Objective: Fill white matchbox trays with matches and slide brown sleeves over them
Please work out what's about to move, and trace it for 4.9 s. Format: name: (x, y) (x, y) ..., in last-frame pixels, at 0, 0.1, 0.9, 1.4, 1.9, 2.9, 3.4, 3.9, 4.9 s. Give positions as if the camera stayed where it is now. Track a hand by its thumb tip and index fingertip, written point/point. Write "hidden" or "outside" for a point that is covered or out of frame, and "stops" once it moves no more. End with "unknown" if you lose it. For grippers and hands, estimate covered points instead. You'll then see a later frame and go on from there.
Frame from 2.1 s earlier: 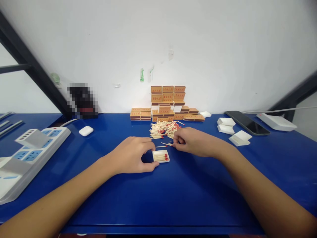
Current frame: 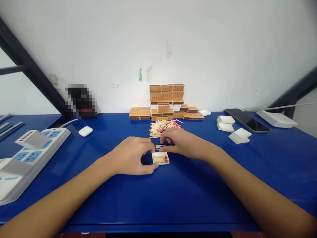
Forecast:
small bunch of matches: (160, 147) (159, 148) (165, 145) (157, 155) hidden hidden hidden hidden hidden
right hand: (161, 149)/(164, 147) (162, 148)/(166, 149) (171, 149)/(173, 150) (162, 156)/(163, 157) (160, 158)/(161, 159) (165, 145)/(171, 148) (179, 144)/(183, 145) (162, 153)/(165, 156) (179, 130)/(180, 133)

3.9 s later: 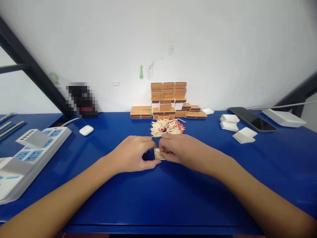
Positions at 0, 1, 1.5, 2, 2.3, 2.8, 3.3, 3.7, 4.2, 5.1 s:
small bunch of matches: hidden hidden (174, 137) (174, 139) (174, 138) (174, 139) (161, 153) (160, 153) hidden hidden
right hand: (164, 152)/(167, 155) (182, 129)/(183, 132) (174, 137)/(178, 138) (175, 138)/(179, 140) (173, 141)/(179, 141) (173, 139)/(180, 141) (164, 151)/(167, 154) (163, 153)/(165, 154) (167, 151)/(169, 155) (174, 156)/(179, 157)

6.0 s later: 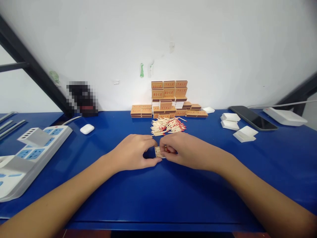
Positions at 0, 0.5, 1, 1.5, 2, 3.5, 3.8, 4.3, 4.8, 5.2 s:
right hand: (167, 152)/(170, 156) (167, 150)/(167, 153) (168, 149)/(169, 153) (172, 139)/(173, 141) (173, 145)/(174, 149) (177, 129)/(176, 130) (179, 129)/(181, 129) (181, 130)/(183, 132) (179, 128)/(185, 131) (174, 129)/(180, 134)

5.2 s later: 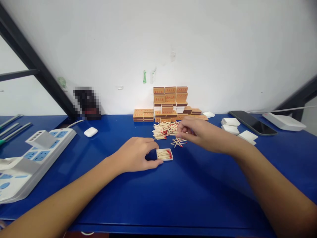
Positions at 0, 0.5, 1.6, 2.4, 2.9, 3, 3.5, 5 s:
left hand: (161, 161)/(158, 154) (161, 160)/(156, 154) (162, 160)/(154, 156) (160, 159)/(152, 156) (161, 160)/(156, 154) stops
right hand: (176, 133)/(182, 138) (169, 154)/(169, 153) (167, 153)/(169, 155) (164, 153)/(160, 160) (172, 151)/(172, 154) (171, 151)/(172, 153) (173, 150)/(174, 152) (170, 149)/(171, 153)

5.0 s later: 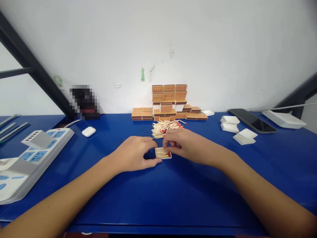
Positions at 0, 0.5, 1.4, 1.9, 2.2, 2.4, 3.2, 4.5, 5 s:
small bunch of matches: hidden (176, 140) (177, 142) (165, 148) (162, 152) (166, 151) (166, 148) (166, 149) (167, 144)
right hand: (169, 148)/(169, 152) (176, 145)/(174, 140) (179, 143)/(182, 144) (168, 150)/(172, 151) (165, 154)/(167, 153) (170, 153)/(171, 152) (172, 149)/(173, 152) (172, 148)/(175, 150) (174, 148)/(175, 149)

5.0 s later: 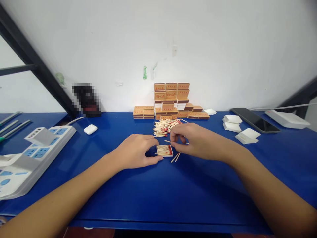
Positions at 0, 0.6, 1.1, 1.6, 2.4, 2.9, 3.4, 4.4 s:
small bunch of matches: (169, 142) (163, 148) hidden hidden hidden hidden hidden hidden
right hand: (176, 146)/(177, 147) (170, 147)/(170, 152) (169, 151)/(169, 153) (167, 151)/(169, 154) (178, 158)/(180, 159) (181, 160)/(183, 160) (172, 153)/(174, 152) (171, 151)/(170, 154)

